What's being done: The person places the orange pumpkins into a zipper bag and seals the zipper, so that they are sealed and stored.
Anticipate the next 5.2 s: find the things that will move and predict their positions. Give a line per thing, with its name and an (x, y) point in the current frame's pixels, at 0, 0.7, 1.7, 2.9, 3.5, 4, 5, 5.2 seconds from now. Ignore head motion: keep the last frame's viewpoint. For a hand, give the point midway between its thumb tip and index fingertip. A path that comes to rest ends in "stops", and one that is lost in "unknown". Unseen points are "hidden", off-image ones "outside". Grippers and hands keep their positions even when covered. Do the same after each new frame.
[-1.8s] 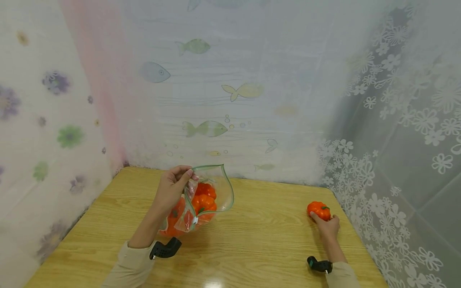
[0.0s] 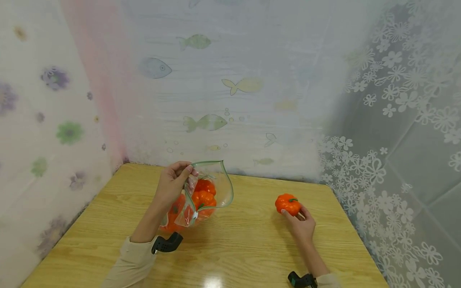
clear zipper bag with green seal: (199, 196) (199, 197) (196, 194) (195, 197) (193, 187) (198, 194) stops
small orange pumpkin: (287, 205) (261, 210) (243, 203) (208, 189) (205, 178) (206, 183) stops
left hand: (191, 167) (192, 168) (192, 167) (195, 168) (199, 159) (198, 163) stops
right hand: (288, 206) (262, 212) (244, 204) (210, 186) (202, 175) (205, 182) (228, 168) (230, 165)

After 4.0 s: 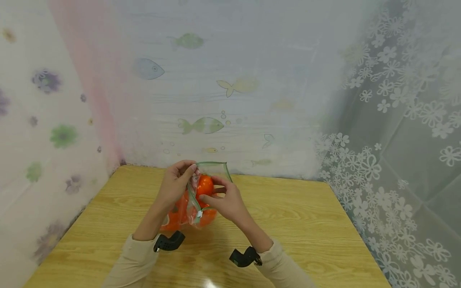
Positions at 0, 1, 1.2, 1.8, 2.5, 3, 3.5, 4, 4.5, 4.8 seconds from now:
clear zipper bag with green seal: (196, 198) (199, 199) (199, 199) (197, 200) (194, 196) (195, 181) (199, 180) (203, 186) (208, 195) (209, 199)
small orange pumpkin: (204, 187) (201, 189) (201, 190) (199, 191) (196, 187) (200, 172) (202, 171) (202, 178) (209, 192) (212, 197)
left hand: (195, 166) (193, 167) (193, 168) (192, 169) (190, 167) (179, 171) (175, 178) (168, 171) (166, 162) (169, 162)
right hand: (203, 185) (226, 170) (228, 167) (219, 168) (220, 167) (223, 152) (232, 153) (240, 161) (249, 158) (251, 159)

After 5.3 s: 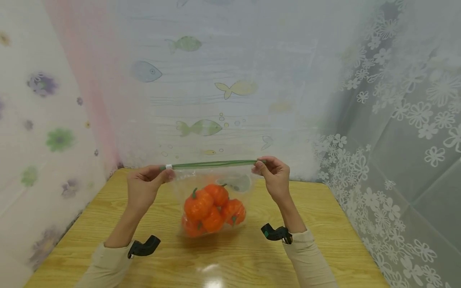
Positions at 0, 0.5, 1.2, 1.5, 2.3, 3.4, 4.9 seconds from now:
left hand: (168, 170) (173, 170) (174, 169) (175, 169) (175, 160) (175, 162) (173, 163)
right hand: (255, 162) (257, 164) (245, 162) (210, 167) (181, 159) (181, 162) (195, 164)

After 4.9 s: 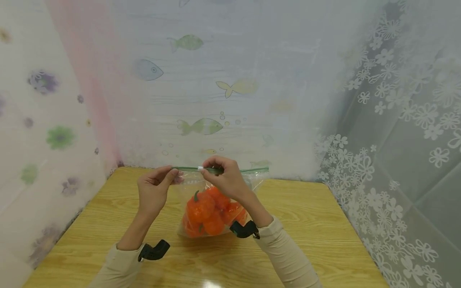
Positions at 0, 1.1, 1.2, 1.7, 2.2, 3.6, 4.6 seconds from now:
right hand: (200, 171) (214, 171) (217, 172) (227, 176) (234, 177) (244, 176) (253, 179)

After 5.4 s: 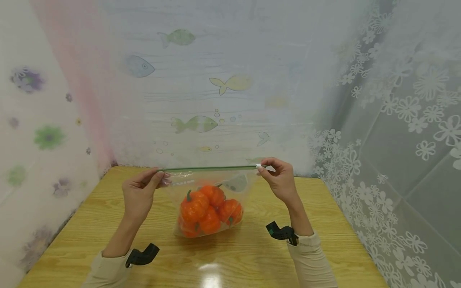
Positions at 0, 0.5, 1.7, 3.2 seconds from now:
clear zipper bag with green seal: (210, 201) (208, 201) (210, 204) (210, 188)
small orange pumpkin: (213, 195) (211, 196) (214, 203) (198, 177)
left hand: (162, 172) (161, 172) (167, 161) (182, 148)
right hand: (256, 168) (256, 171) (254, 167) (243, 156)

